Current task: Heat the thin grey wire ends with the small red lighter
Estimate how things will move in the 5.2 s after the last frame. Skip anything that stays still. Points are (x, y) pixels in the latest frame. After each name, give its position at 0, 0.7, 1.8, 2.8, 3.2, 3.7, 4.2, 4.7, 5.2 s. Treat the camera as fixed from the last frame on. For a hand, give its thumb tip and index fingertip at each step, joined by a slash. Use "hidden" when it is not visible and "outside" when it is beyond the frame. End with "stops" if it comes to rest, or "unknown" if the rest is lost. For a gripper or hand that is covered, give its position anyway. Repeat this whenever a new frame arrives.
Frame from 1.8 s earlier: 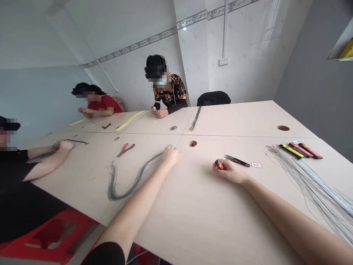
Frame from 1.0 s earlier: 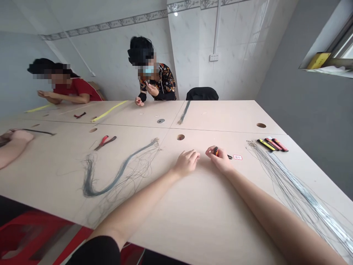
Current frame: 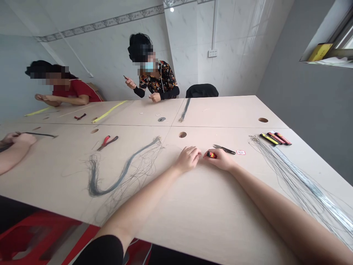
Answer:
small red lighter: (212, 155) (213, 154) (215, 151) (213, 154) (213, 154) (213, 155) (214, 154) (218, 148) (212, 156)
right hand: (206, 158)/(205, 161) (206, 156)/(207, 159) (205, 153)/(206, 156) (207, 156)/(205, 158) (207, 156)/(205, 158) (207, 157)/(206, 158) (207, 156)/(206, 157) (209, 151)/(217, 155) (211, 154)/(211, 168)

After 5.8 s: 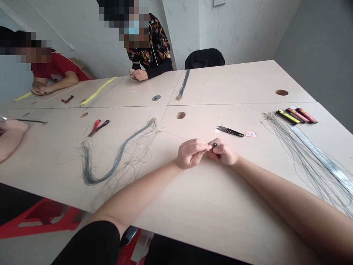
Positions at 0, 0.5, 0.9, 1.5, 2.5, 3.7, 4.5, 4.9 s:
small red lighter: (215, 146) (215, 147) (213, 141) (212, 144) (223, 131) (216, 135) (216, 138) (215, 138)
left hand: (207, 150)/(213, 152) (209, 150)/(210, 151) (208, 138)/(206, 142) (208, 137)/(205, 143) (204, 133)/(203, 139) (203, 132)/(200, 136) (206, 133)/(203, 137) (207, 133)/(204, 137)
right hand: (211, 150)/(218, 158) (212, 151)/(218, 156) (210, 143)/(217, 151) (205, 139)/(212, 153) (206, 133)/(206, 135) (214, 127)/(214, 141) (211, 136)/(217, 149) (211, 138)/(218, 148)

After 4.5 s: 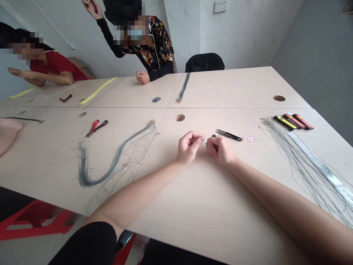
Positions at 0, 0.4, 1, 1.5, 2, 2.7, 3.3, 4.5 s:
small red lighter: (215, 142) (214, 142) (212, 142) (211, 142) (211, 142) (210, 142) (221, 134) (221, 136)
right hand: (210, 139)/(216, 152) (210, 141)/(217, 152) (208, 141)/(216, 152) (207, 142)/(215, 154) (207, 142)/(216, 154) (207, 141)/(216, 154) (210, 134)/(214, 144) (206, 138)/(208, 143)

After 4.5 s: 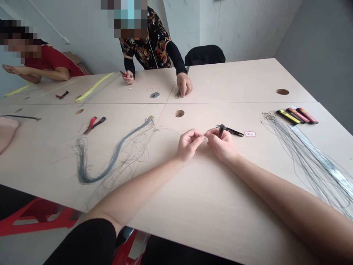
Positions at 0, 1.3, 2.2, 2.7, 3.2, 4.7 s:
left hand: (205, 136)/(202, 141) (203, 134)/(201, 139) (201, 135)/(200, 140) (201, 135)/(199, 140) (201, 135)/(200, 140) (210, 148)/(203, 136)
right hand: (206, 134)/(207, 139) (207, 131)/(207, 133) (204, 132)/(203, 132) (203, 133)/(202, 135) (203, 132)/(202, 135) (208, 129)/(210, 132)

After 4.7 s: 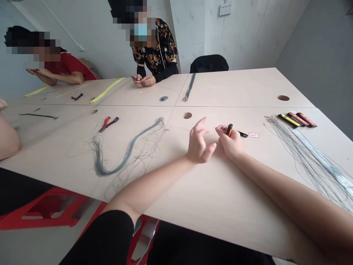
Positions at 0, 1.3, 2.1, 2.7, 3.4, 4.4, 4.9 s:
small red lighter: (229, 131) hidden (277, 111) (230, 148) (233, 146) (238, 139) (236, 139)
thin grey wire: (186, 130) hidden (280, 135) hidden hidden hidden hidden
left hand: (218, 144)/(212, 134) (225, 166)/(231, 154) (225, 167)/(231, 157) (215, 137)/(224, 139) (221, 136)/(225, 147) (218, 136)/(217, 139) (236, 163)/(229, 162)

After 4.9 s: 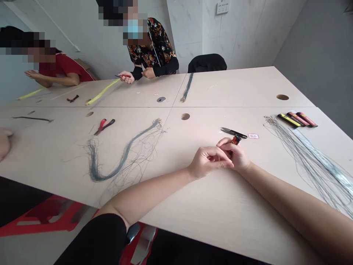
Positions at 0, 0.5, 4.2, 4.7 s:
small red lighter: (235, 141) (231, 143) (189, 136) (218, 157)
thin grey wire: hidden hidden (167, 133) (185, 137)
left hand: (235, 167)/(228, 166) (237, 252)/(230, 257) (244, 239)/(242, 241) (231, 261)/(227, 260)
right hand: (220, 146)/(218, 147) (218, 149)/(216, 150) (190, 138)/(182, 135) (225, 154)/(221, 156)

